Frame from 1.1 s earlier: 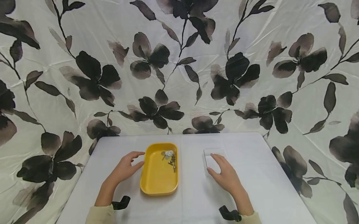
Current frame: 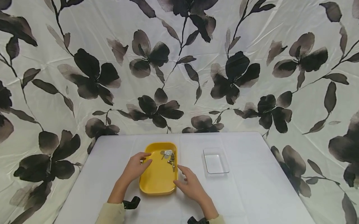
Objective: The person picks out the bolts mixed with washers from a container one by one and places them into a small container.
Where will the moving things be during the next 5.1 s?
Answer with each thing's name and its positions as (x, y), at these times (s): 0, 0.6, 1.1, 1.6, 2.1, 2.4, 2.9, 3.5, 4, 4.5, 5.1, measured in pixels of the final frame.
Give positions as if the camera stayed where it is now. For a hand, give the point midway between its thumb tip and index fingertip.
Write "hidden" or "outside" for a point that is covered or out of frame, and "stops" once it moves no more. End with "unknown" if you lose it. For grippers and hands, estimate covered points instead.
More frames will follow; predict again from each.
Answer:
small silver bolt: (163, 157) (163, 157) hidden hidden hidden hidden hidden hidden (172, 149) (178, 147) (188, 148)
left hand: (147, 157) (151, 152) (159, 152) (159, 155) (155, 157) (156, 157) (158, 155) (160, 154) (165, 151) (170, 148) (180, 150)
right hand: (170, 171) (168, 174) (168, 173) (169, 174) (169, 173) (169, 174) (169, 173) (170, 172) (185, 165) (207, 155) (221, 156)

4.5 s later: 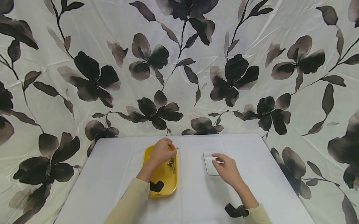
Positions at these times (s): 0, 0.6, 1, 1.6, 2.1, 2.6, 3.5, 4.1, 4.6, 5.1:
small silver bolt: (177, 149) (187, 150) (190, 154) (194, 157) (202, 158) (212, 160) (212, 170) stops
left hand: (170, 150) (180, 152) (183, 155) (187, 157) (193, 159) (203, 161) (209, 161) (205, 162) (201, 166) (192, 168)
right hand: (207, 157) (221, 157) (220, 162) (218, 165) stops

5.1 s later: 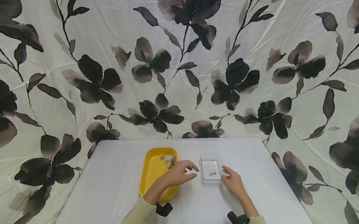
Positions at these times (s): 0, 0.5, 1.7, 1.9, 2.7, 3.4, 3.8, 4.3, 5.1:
left hand: (192, 171) (171, 166) (159, 158) (161, 159) (165, 166) stops
right hand: (217, 170) (212, 165) (170, 175) (168, 177) (169, 178) (169, 178) (168, 178) (170, 177) (196, 165)

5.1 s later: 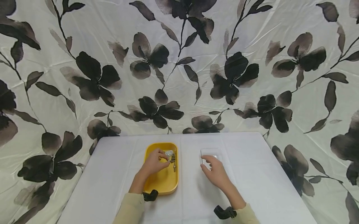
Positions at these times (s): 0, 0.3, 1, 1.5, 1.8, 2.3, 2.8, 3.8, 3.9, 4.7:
dark metal bolt: (171, 162) (172, 162) (183, 159) (192, 158) (197, 156) (203, 155) (206, 154) (213, 154) (213, 154) (216, 174)
left hand: (165, 161) (166, 161) (176, 159) (185, 157) (189, 156) (196, 155) (199, 154) (205, 153) (206, 154) (196, 158)
right hand: (196, 160) (210, 158) (218, 160) (217, 162) stops

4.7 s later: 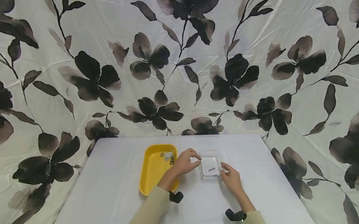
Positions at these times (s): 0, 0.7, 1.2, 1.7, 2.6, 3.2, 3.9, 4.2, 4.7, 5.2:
left hand: (196, 160) (173, 168) (168, 168) (166, 167) (162, 158) (163, 159) (167, 163) (166, 164) (166, 162) (166, 160)
right hand: (216, 166) (215, 166) (214, 166) (215, 161) (178, 165) (171, 175) stops

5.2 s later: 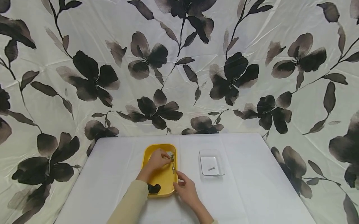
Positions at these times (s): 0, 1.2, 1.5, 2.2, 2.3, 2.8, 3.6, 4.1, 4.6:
steel bolt: (171, 159) (174, 156) (175, 155) (184, 154) (187, 154) (198, 155) (210, 160) (216, 159) (215, 173)
left hand: (166, 160) (168, 155) (169, 155) (178, 154) (180, 153) (191, 155) (204, 158) (209, 159) (211, 160)
right hand: (170, 176) (200, 160) (212, 159) (214, 166) stops

